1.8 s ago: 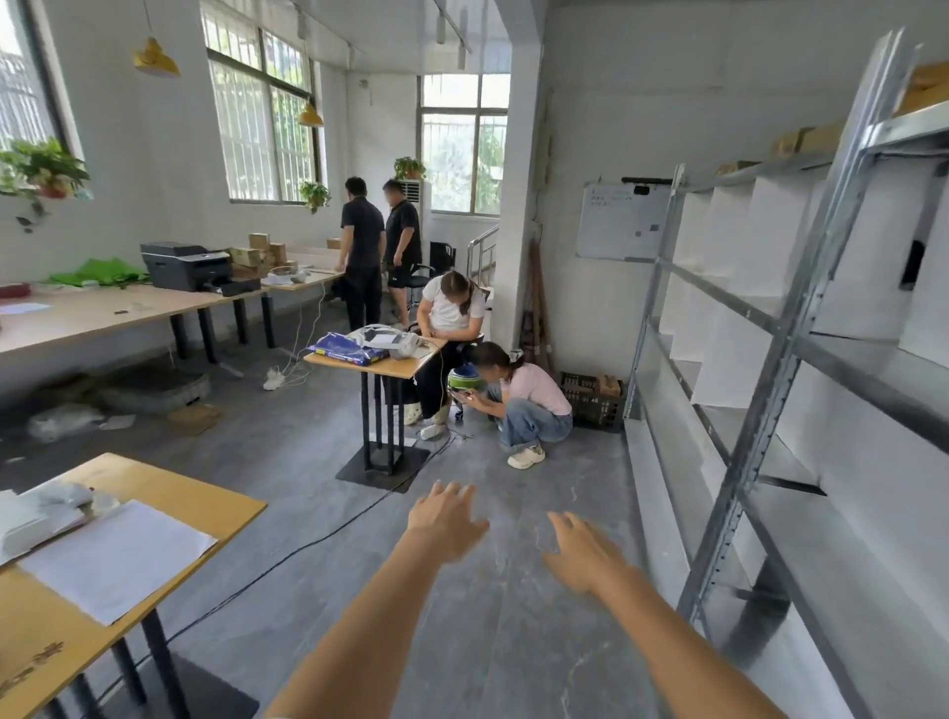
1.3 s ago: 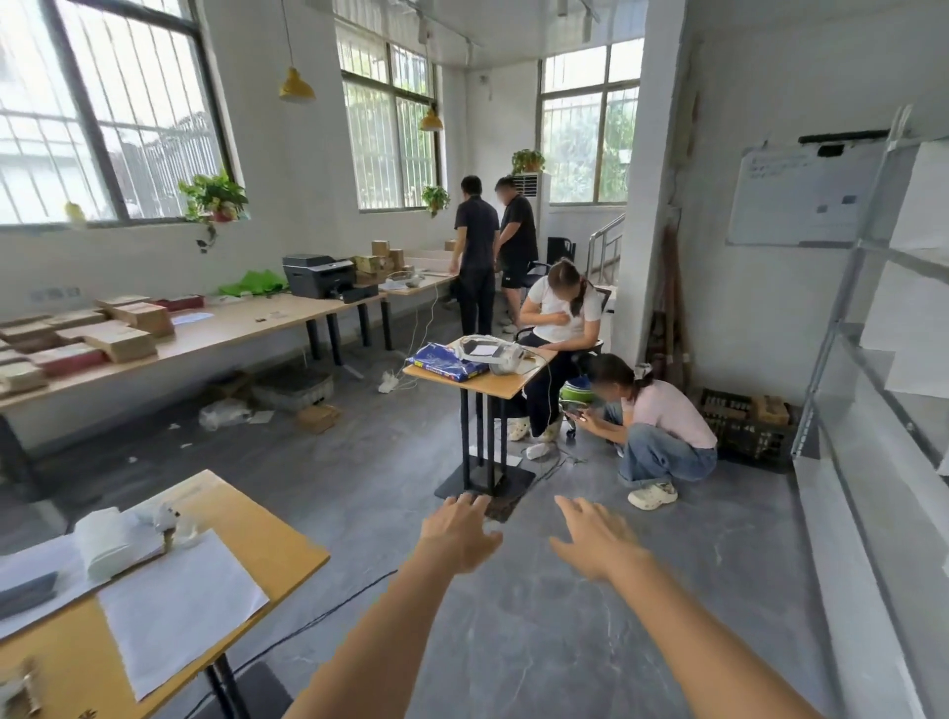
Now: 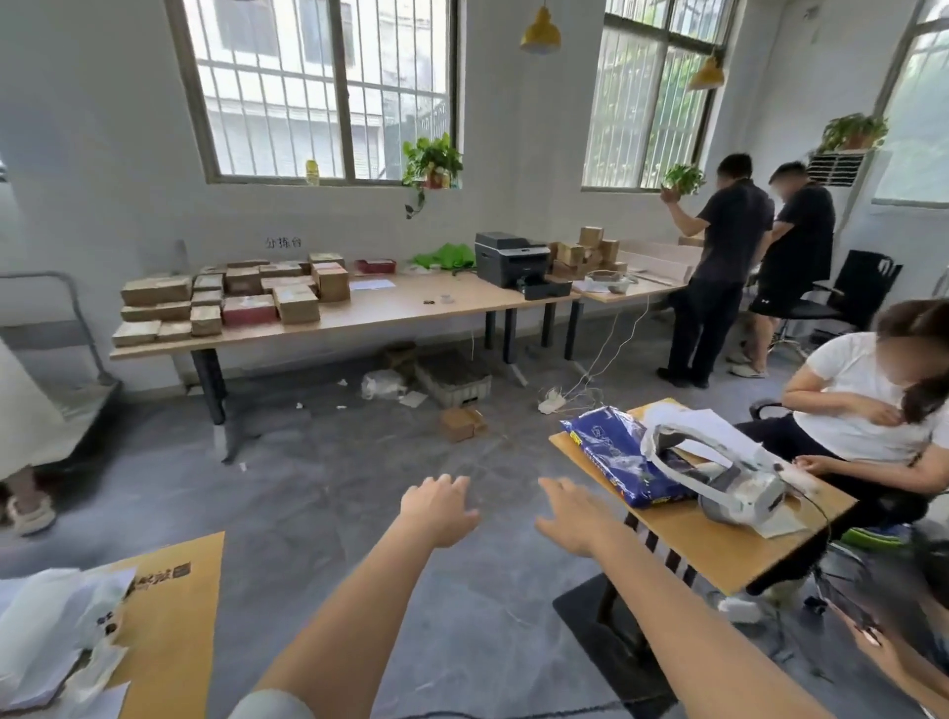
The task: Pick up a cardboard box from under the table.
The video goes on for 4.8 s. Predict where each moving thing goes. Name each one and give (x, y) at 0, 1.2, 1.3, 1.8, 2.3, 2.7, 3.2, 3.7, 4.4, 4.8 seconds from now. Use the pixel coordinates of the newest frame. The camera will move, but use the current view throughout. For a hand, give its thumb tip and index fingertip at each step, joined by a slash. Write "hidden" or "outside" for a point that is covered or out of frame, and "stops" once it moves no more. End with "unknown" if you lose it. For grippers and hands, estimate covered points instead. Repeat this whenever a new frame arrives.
wide cardboard box with pink 泰安 note: (457, 426) (457, 426) (457, 426) (457, 426) (457, 426) (457, 426) (457, 426) (456, 426) (456, 432) (452, 398)
left hand: (479, 507)/(465, 480) (473, 326)/(465, 324) (471, 321)/(464, 319) (471, 297)/(465, 295) (464, 292)/(458, 293) (461, 295)/(455, 296) (460, 331)/(454, 334) (451, 393)/(443, 395) (452, 397)/(443, 407) (448, 358)/(437, 365)
right hand: (535, 516)/(541, 478) (494, 328)/(499, 323) (495, 325)/(499, 322) (489, 298)/(489, 292) (480, 292)/(480, 289) (474, 296)/(471, 294) (470, 330)/(467, 331) (464, 389)/(464, 390) (459, 394)/(461, 398) (468, 358)/(465, 360)

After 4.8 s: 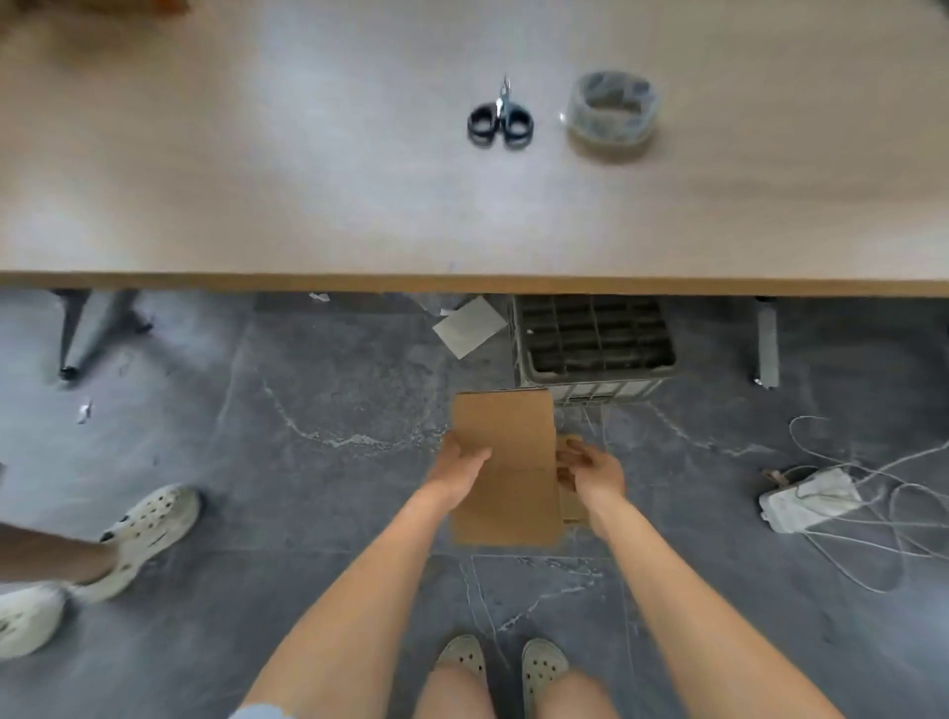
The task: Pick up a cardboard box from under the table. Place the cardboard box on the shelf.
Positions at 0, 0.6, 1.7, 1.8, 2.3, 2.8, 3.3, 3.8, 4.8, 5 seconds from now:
wide cardboard box with pink 泰安 note: (506, 467) (545, 473) outside outside hidden hidden hidden hidden hidden hidden
left hand: (488, 443)/(454, 429) (537, 432)/(435, 446) unknown
right hand: (573, 469)/(566, 449) (594, 468)/(628, 448) unknown

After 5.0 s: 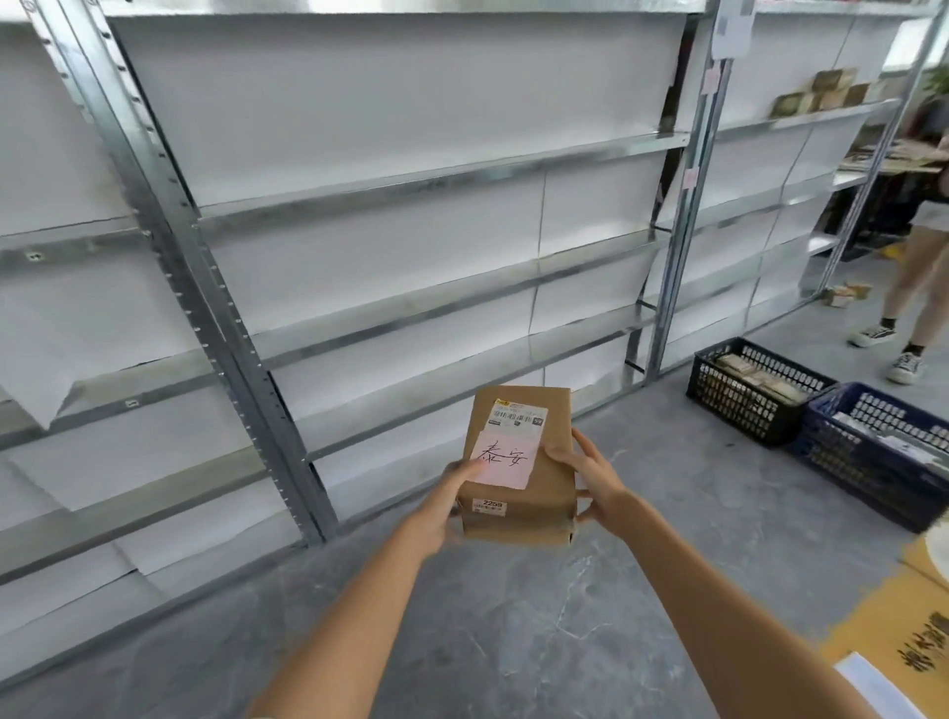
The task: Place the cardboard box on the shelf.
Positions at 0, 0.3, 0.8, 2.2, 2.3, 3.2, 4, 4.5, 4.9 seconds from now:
wide cardboard box with pink 泰安 note: (519, 464) (565, 401) (614, 334) (692, 231) (690, 228) (657, 211) (644, 216) (649, 213) (655, 212)
left hand: (489, 459)/(488, 468) (543, 388)/(530, 395) (595, 322)/(588, 315) (672, 207)/(668, 224) (664, 205)/(664, 224) (636, 210)/(634, 220) (644, 224)/(627, 225) (648, 225)/(630, 225) (658, 219)/(639, 220)
right hand: (545, 449)/(563, 430) (590, 387)/(598, 380) (634, 323)/(645, 327) (707, 219)/(706, 227) (702, 211)/(700, 221) (671, 210)/(668, 204) (662, 220)/(656, 216) (670, 222)/(667, 217) (677, 218)/(667, 210)

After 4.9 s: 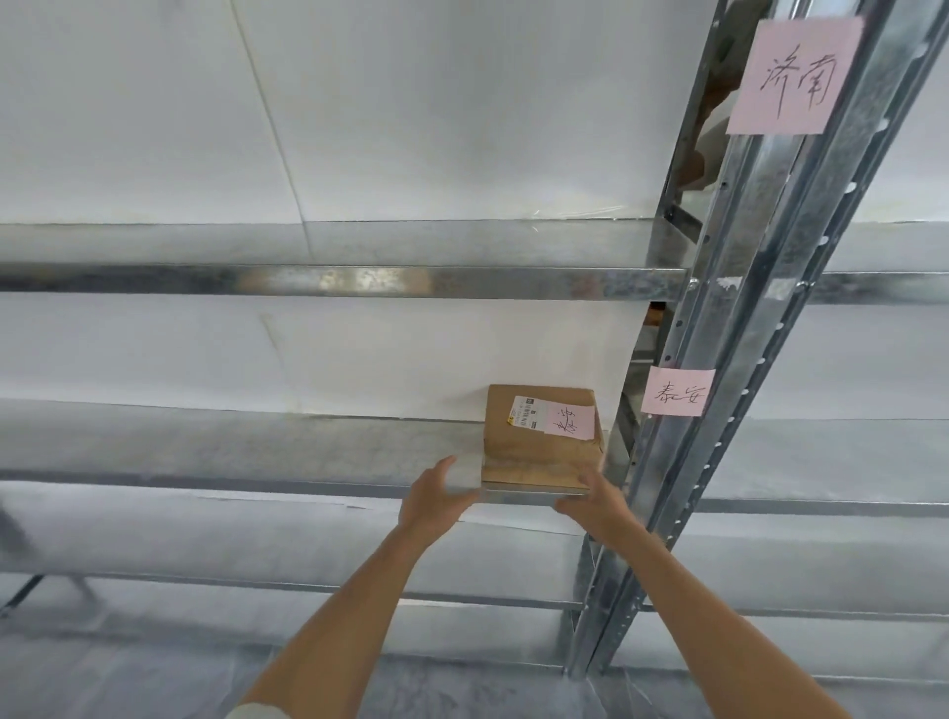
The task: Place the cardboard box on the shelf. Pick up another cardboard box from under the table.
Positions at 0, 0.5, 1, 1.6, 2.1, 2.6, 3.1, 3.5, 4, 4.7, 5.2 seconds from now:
left hand: (479, 486)/(455, 454) (261, 555)/(229, 515) outside outside unknown
right hand: (550, 506)/(567, 454) (342, 543)/(353, 482) outside outside unknown

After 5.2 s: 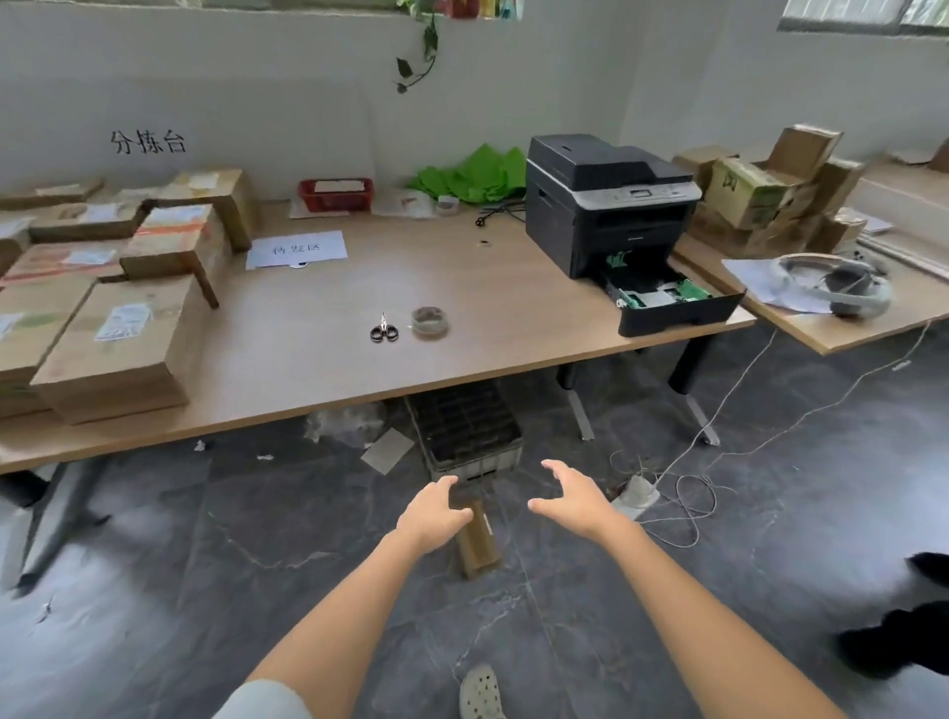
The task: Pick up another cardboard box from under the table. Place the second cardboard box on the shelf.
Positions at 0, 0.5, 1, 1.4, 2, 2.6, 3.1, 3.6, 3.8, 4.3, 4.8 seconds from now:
narrow cardboard box with pink 济南 note: (476, 538) (476, 538) (476, 538) (475, 536) (470, 515) (451, 453) (346, 438) (34, 609) outside hidden hidden
left hand: (469, 509)/(456, 474) (466, 453)/(453, 436) (464, 517)/(452, 504) (469, 530)/(452, 516) (469, 512)/(453, 507) (456, 429)/(409, 457) (329, 428)/(341, 434) outside/(29, 593) outside unknown
right hand: (528, 501)/(542, 461) (510, 437)/(514, 417) (485, 509)/(489, 491) (484, 524)/(488, 506) (477, 513)/(480, 504) (469, 429)/(455, 425) (344, 419)/(336, 400) (62, 557)/(78, 525) outside unknown

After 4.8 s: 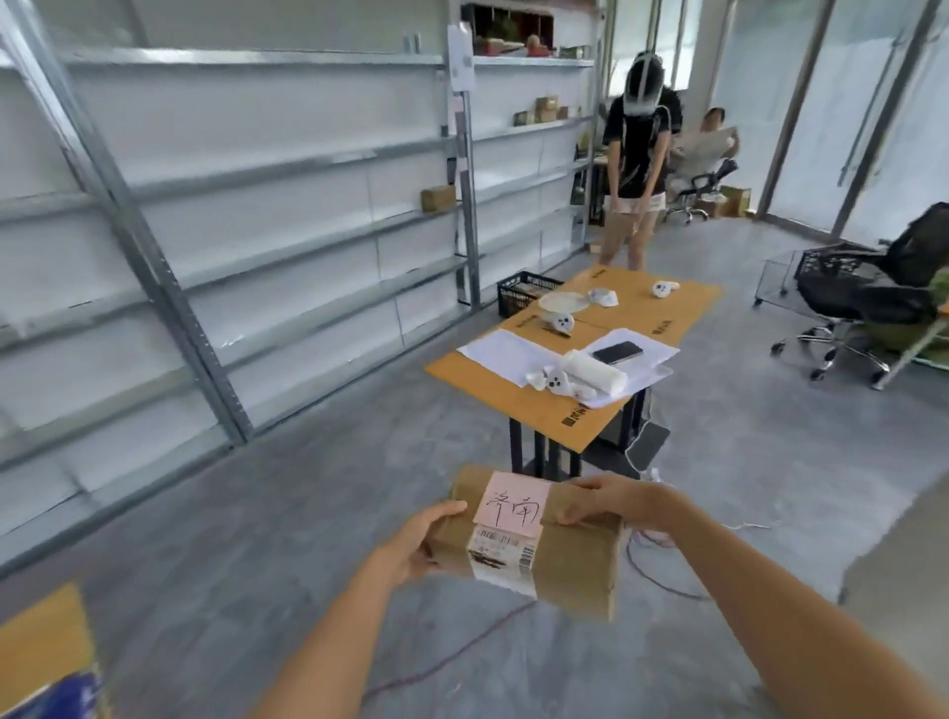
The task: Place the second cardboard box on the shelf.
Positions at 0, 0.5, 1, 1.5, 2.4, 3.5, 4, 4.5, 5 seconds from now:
narrow cardboard box with pink 济南 note: (526, 537) (376, 429) (311, 362) (310, 300) (372, 230) (443, 186) (450, 169) (451, 143) (433, 131)
left hand: (468, 509)/(470, 517) (325, 427)/(324, 426) (268, 356)/(268, 357) (277, 291)/(273, 290) (350, 218)/(346, 217) (427, 178)/(424, 178) (436, 160)/(431, 159) (443, 134)/(435, 135) (428, 122)/(423, 127)
right hand: (553, 519)/(544, 497) (396, 404)/(416, 380) (325, 343)/(336, 334) (324, 283)/(333, 279) (379, 218)/(394, 215) (449, 178)/(457, 178) (459, 160)/(464, 160) (463, 133)/(465, 133) (445, 120)/(445, 123)

